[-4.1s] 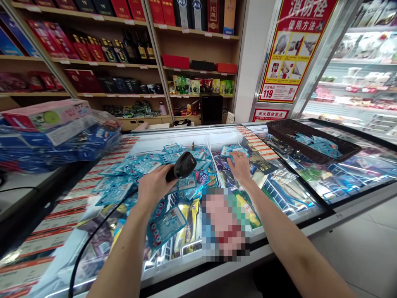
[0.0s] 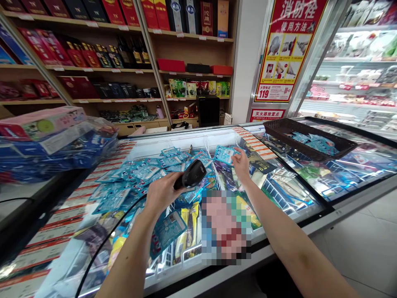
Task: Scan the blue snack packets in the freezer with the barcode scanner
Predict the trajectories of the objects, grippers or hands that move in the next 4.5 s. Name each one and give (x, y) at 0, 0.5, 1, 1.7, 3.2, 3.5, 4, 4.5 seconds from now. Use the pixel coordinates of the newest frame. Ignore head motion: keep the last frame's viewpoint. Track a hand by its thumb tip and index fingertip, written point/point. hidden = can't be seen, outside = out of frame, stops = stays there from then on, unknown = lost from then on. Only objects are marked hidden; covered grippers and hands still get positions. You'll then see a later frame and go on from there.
black barcode scanner: (192, 174) (187, 172) (185, 171) (177, 168) (191, 173) (196, 176) stops
blue snack packet: (225, 155) (233, 155) (229, 154) (229, 154) hidden hidden hidden hidden
blue snack packet: hidden hidden (200, 159) (200, 159) (220, 156) stops
left hand: (185, 186)/(184, 174) (178, 184)/(178, 173) (176, 184)/(177, 173) (169, 182)/(168, 171) (183, 185)/(183, 174) (188, 186)/(188, 176) stops
right hand: (233, 157)/(235, 149) (236, 158)/(240, 152) (229, 164)/(231, 155) (208, 165)/(201, 160) (227, 158)/(228, 158) stops

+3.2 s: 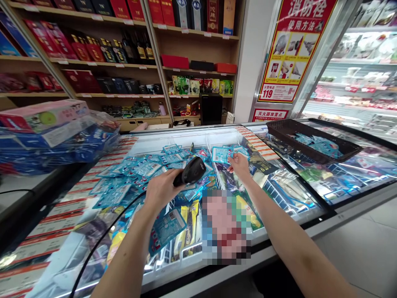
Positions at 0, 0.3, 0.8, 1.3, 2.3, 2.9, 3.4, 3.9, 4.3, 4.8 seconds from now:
black barcode scanner: (192, 171) (197, 174) (198, 175) (200, 174) (198, 172) (195, 173) (187, 167) (182, 166) stops
blue snack packet: (221, 155) (221, 156) (219, 157) (219, 157) (231, 152) stops
blue snack packet: hidden hidden hidden hidden hidden hidden (201, 169) (201, 169) (208, 165) (204, 167)
left hand: (184, 183)/(184, 172) (189, 184)/(189, 174) (189, 185)/(189, 173) (191, 184)/(191, 173) (190, 183)/(189, 172) (189, 184)/(187, 173) (179, 179)/(178, 169) (176, 178)/(175, 168) stops
right hand: (229, 157)/(230, 157) (228, 158)/(230, 158) (227, 159)/(228, 158) (227, 158)/(228, 158) (238, 154)/(241, 152) (233, 161)/(236, 154) (222, 164)/(221, 157) (205, 178)/(202, 169) (212, 170)/(216, 172) (210, 170)/(209, 172)

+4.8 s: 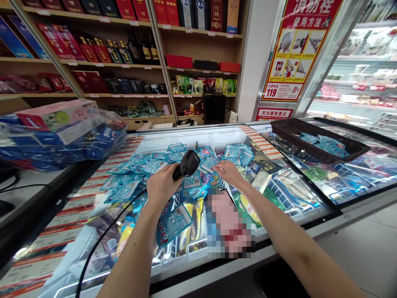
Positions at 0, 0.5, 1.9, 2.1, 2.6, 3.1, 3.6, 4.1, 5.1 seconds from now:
black barcode scanner: (189, 164) (190, 166) (198, 170) (199, 170) (200, 171) (200, 165) (202, 162) (199, 164) (204, 167)
blue snack packet: (209, 165) (211, 164) (218, 155) (219, 156) (218, 157) (231, 151) (233, 152) (234, 153) hidden
left hand: (182, 175)/(180, 166) (183, 176)/(182, 168) (189, 180)/(190, 169) (189, 181)/(190, 170) (190, 181)/(192, 170) (191, 176)/(193, 165) (193, 172)/(195, 161) (189, 174)/(191, 164) (195, 177)/(197, 166)
right hand: (215, 168)/(213, 170) (212, 170)/(216, 156) (226, 158)/(232, 164) (226, 158)/(231, 164) (225, 159)/(230, 165) (236, 154)/(238, 157) (240, 154)/(241, 146) (211, 159)/(210, 156) (232, 157)/(236, 154)

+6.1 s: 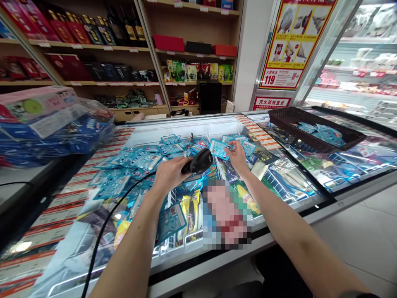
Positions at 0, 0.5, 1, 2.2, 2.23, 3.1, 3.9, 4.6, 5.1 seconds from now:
black barcode scanner: (200, 161) (201, 162) (200, 162) (187, 151) (187, 151) (184, 152) (191, 156) (196, 162) (196, 162)
blue snack packet: (219, 149) (219, 150) (219, 149) (227, 147) (225, 147) (225, 147) hidden hidden hidden
blue snack packet: hidden hidden hidden hidden hidden (206, 162) (214, 149) stops
left hand: (190, 171)/(193, 161) (190, 171)/(193, 162) (189, 171)/(192, 161) (180, 163)/(179, 152) (179, 163)/(179, 152) (177, 164)/(176, 153) (181, 166)/(183, 155) (186, 171)/(188, 162) (186, 171)/(189, 162)
right hand: (225, 149)/(229, 145) (226, 148)/(228, 144) (226, 148)/(228, 144) (227, 150)/(224, 147) (224, 152)/(221, 149) (211, 163)/(216, 162) (222, 151)/(228, 156) stops

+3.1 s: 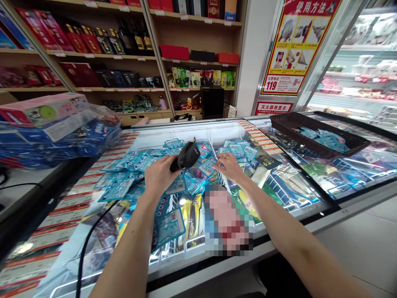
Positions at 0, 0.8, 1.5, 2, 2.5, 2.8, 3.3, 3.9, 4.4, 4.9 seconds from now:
black barcode scanner: (187, 156) (193, 160) (198, 166) (199, 166) (193, 161) (189, 158) (186, 154) (171, 156) (168, 158) (165, 158)
blue snack packet: (208, 166) (216, 154) (218, 152) (218, 153) (228, 148) (237, 146) stops
left hand: (180, 168)/(179, 157) (184, 171)/(185, 160) (188, 176)/(191, 166) (189, 176)/(191, 166) (185, 170)/(186, 161) (182, 168)/(181, 159) (180, 166)/(178, 157) (165, 168)/(161, 160) (163, 170)/(159, 162) (161, 170)/(157, 162)
right hand: (213, 167)/(218, 167) (224, 156)/(230, 161) (226, 154)/(234, 160) (225, 154)/(232, 160) (235, 150)/(239, 144) (242, 148)/(248, 144) (242, 150)/(245, 147) (223, 159)/(221, 153) (195, 168)/(189, 159) (194, 171)/(189, 167)

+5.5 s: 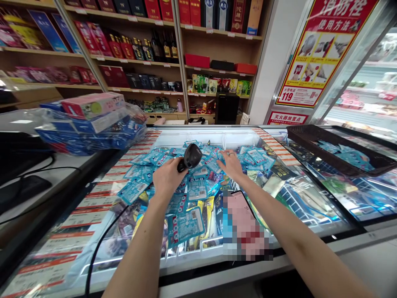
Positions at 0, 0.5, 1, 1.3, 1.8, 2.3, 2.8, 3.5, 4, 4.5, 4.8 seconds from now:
black barcode scanner: (191, 157) (193, 158) (199, 161) (209, 166) (215, 172) (215, 172) (210, 164) (207, 163) stops
blue snack packet: (217, 155) (218, 154) (228, 152) (238, 156) (234, 160) (234, 161) (249, 152) (258, 153) stops
left hand: (187, 168)/(183, 160) (189, 169)/(185, 161) (193, 171)/(192, 161) (200, 174)/(201, 165) (205, 179)/(208, 170) (205, 179)/(208, 170) (202, 173)/(202, 164) (200, 173)/(199, 163) stops
right hand: (218, 160)/(221, 152) (222, 162)/(222, 159) (229, 155)/(231, 149) (243, 156)/(243, 152) (242, 160)/(241, 155) (242, 160)/(241, 155) (257, 154)/(254, 152) (259, 156)/(263, 154) (233, 169)/(228, 159) (232, 172)/(225, 170) (225, 180)/(220, 170)

